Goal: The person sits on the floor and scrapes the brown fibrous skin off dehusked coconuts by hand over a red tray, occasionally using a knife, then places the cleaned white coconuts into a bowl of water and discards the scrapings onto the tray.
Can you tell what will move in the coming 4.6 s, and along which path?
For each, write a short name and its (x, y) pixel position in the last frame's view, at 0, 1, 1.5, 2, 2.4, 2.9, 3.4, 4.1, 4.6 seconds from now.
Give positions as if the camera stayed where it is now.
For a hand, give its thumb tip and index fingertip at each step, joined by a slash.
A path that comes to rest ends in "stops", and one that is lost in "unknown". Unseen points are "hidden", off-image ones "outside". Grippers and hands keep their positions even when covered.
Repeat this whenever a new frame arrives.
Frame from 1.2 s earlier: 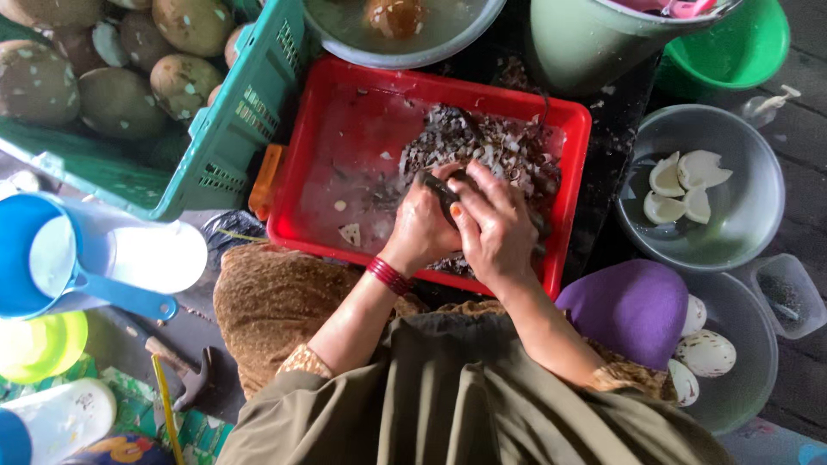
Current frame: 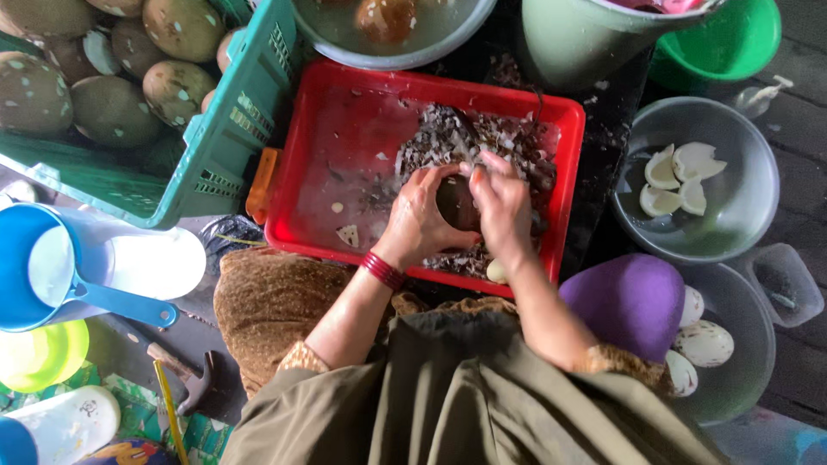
dark brown coconut: (456, 203) (462, 203) (394, 136) (335, 108) stops
orange-brown coconut: (385, 17) (385, 17) (385, 17) (385, 17) (393, 12) (434, 134) (451, 207) (441, 208) (450, 202)
small scraping knife: (470, 172) (486, 210) (509, 172) (489, 165) (503, 159) (523, 135) (481, 149) hidden hidden
left hand: (476, 238)/(456, 170) (477, 237)/(466, 167) (424, 167)/(381, 109) (415, 52)/outside (414, 38)/outside (435, 179)/(413, 93) (469, 246)/(429, 166) (468, 224)/(440, 168) (475, 233)/(447, 167)
right hand: (473, 175)/(463, 173) (486, 168)/(474, 174) (511, 155)/(498, 152) (498, 179)/(484, 179) (510, 177)/(492, 175) (525, 154)/(505, 145) (494, 173)/(478, 165) (453, 183)/(450, 170) (459, 192)/(455, 181)

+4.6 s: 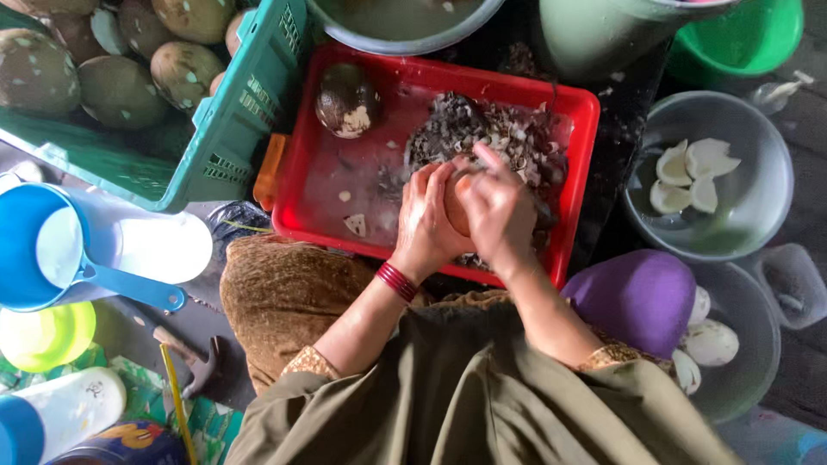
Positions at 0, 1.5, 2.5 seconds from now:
right hand: (469, 191)/(465, 180) (490, 168)/(475, 176) (474, 179)/(471, 173)

